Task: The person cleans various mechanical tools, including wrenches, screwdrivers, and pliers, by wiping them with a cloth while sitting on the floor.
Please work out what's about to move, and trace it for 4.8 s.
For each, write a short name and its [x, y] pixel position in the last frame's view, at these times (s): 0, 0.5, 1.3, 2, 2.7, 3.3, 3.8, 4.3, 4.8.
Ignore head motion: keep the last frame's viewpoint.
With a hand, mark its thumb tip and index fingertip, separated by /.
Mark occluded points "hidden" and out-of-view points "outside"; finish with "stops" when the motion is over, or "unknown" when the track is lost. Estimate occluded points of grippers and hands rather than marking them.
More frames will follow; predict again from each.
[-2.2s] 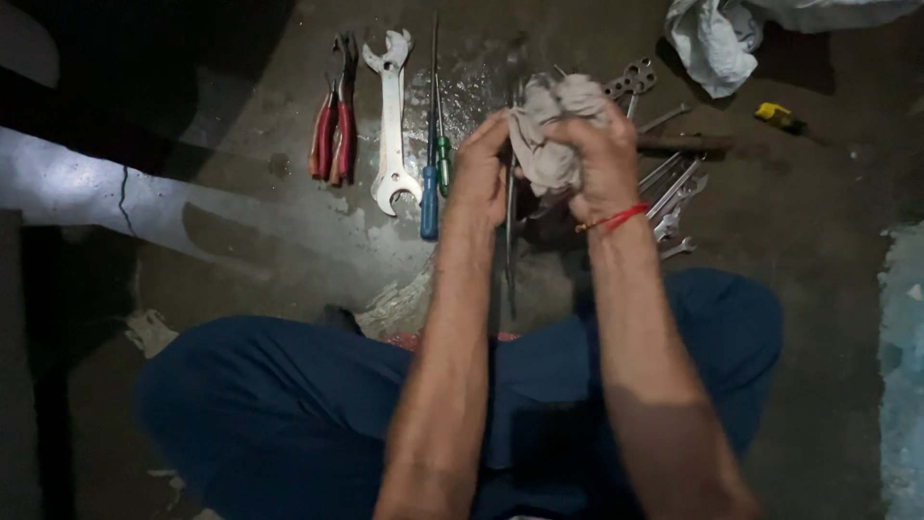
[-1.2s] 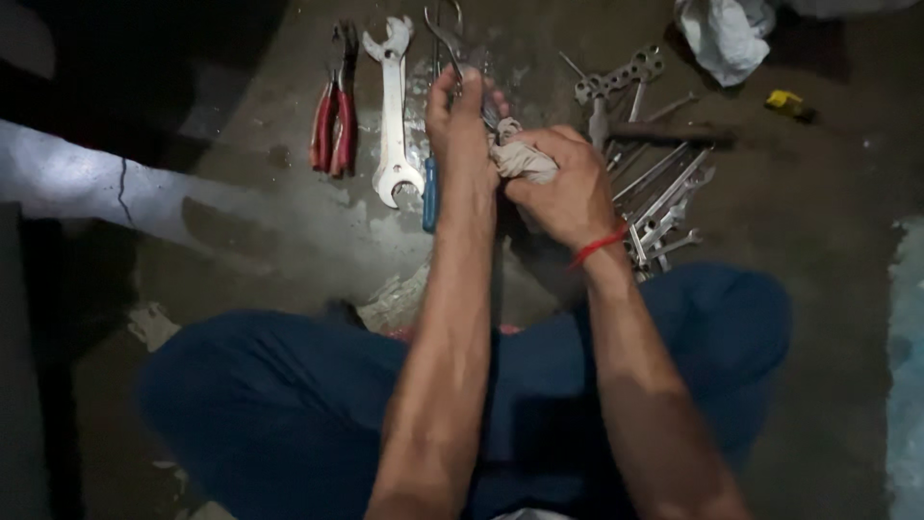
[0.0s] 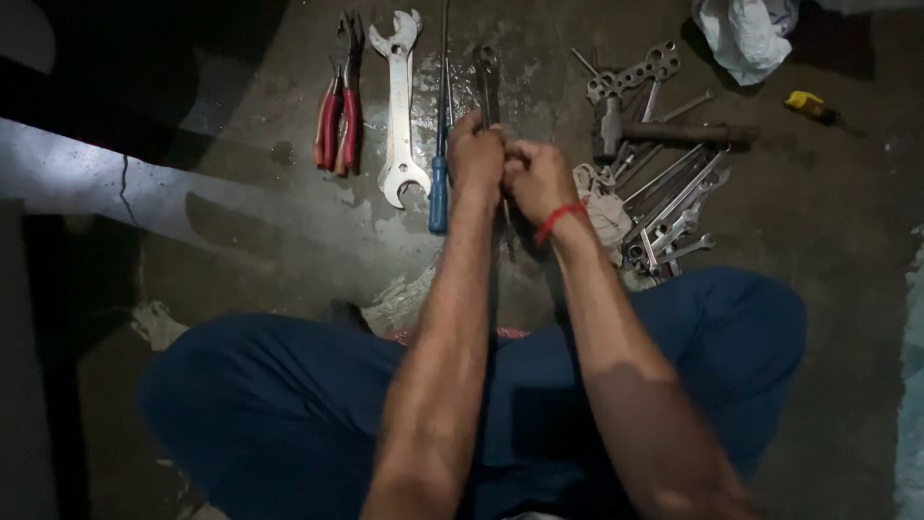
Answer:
beige cloth rag: [603, 209] [603, 209] [585, 227] [574, 197] [545, 179] [545, 179] [565, 209] [593, 175] [597, 118]
steel round-jaw pliers: [492, 137] [491, 124] [492, 116] stops
dark metal snips: hidden hidden hidden hidden hidden [652, 157] [558, 120] [517, 122] [570, 182]
wooden-handled hammer: [664, 131] [664, 131] [664, 131] [664, 131] [694, 126] [724, 127] stops
left hand: [491, 133]/[493, 115] [494, 131]/[489, 114] [580, 168]/[581, 155] [549, 143]/[563, 125] [594, 158]/[601, 143] [632, 170]/[661, 140] [573, 121]/[569, 102] [540, 136]/[532, 124] [582, 182]/[591, 154]
right hand: [510, 164]/[501, 145] [500, 155]/[494, 142] [591, 163]/[604, 158] [603, 155]/[604, 143] [612, 179]/[650, 169] [675, 121]/[677, 146] [603, 187]/[599, 160] [593, 177]/[615, 145] [579, 104]/[620, 42]

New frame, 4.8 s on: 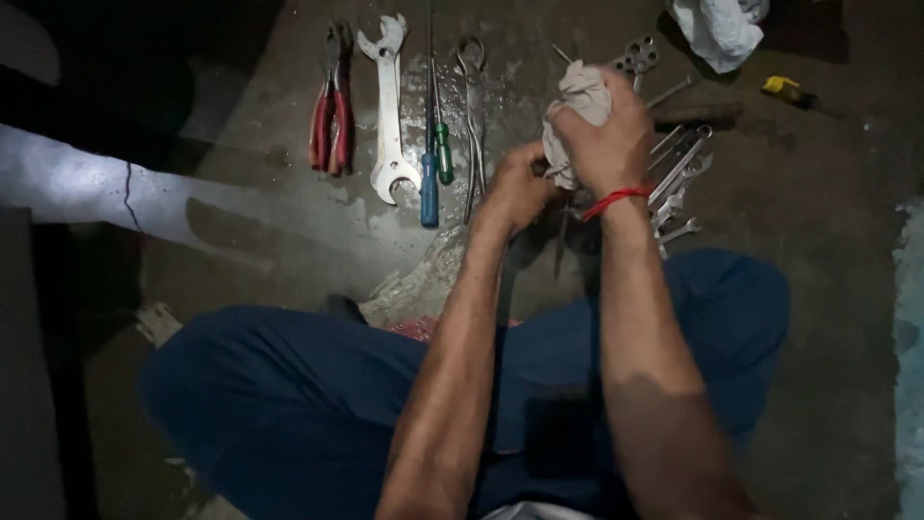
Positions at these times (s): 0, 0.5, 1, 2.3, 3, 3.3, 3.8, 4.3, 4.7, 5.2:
beige cloth rag: [576, 116] [600, 125] [603, 129] [595, 121] [619, 102] [566, 101] [598, 94] [618, 63] [641, 95] [582, 138]
dark metal snips: [557, 181] [548, 150] [533, 142] [513, 96] [526, 129] [524, 106] [553, 136] [566, 147] [561, 155] [529, 129]
left hand: [569, 180]/[576, 152] [562, 157]/[557, 144] [537, 119]/[532, 114] [529, 81]/[527, 69] [544, 121]/[545, 115] [539, 125]/[537, 104] [566, 155]/[563, 142] [573, 184]/[553, 167] [576, 189]/[558, 173] [564, 130]/[561, 134]
right hand: [559, 103]/[594, 44] [610, 95]/[626, 71] [582, 133]/[596, 93] [574, 122]/[617, 98] [628, 95]/[641, 82] [510, 153]/[611, 52] [592, 93]/[621, 42] [596, 57]/[623, 4] [651, 60]/[669, 33] [575, 116]/[583, 83]

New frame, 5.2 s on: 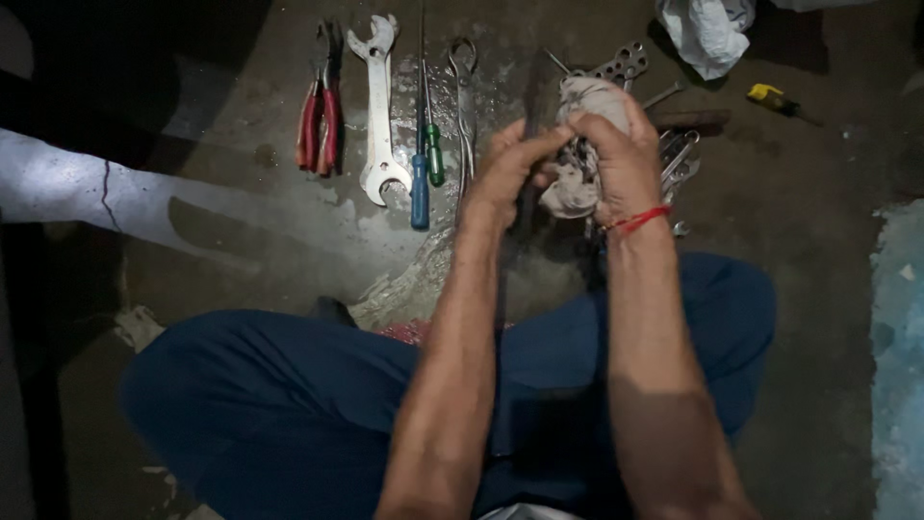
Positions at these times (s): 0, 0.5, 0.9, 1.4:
beige cloth rag: [583, 142] [554, 136] [552, 165] [580, 141]
dark metal snips: [530, 130] [516, 120] [485, 116] [549, 145]
left hand: [565, 133]/[562, 136] [524, 93]/[541, 89] [451, 82]/[470, 75] [540, 105]/[550, 115]
right hand: [577, 119]/[585, 85] [525, 141]/[545, 95] [532, 173]/[543, 133] [596, 109]/[590, 95]

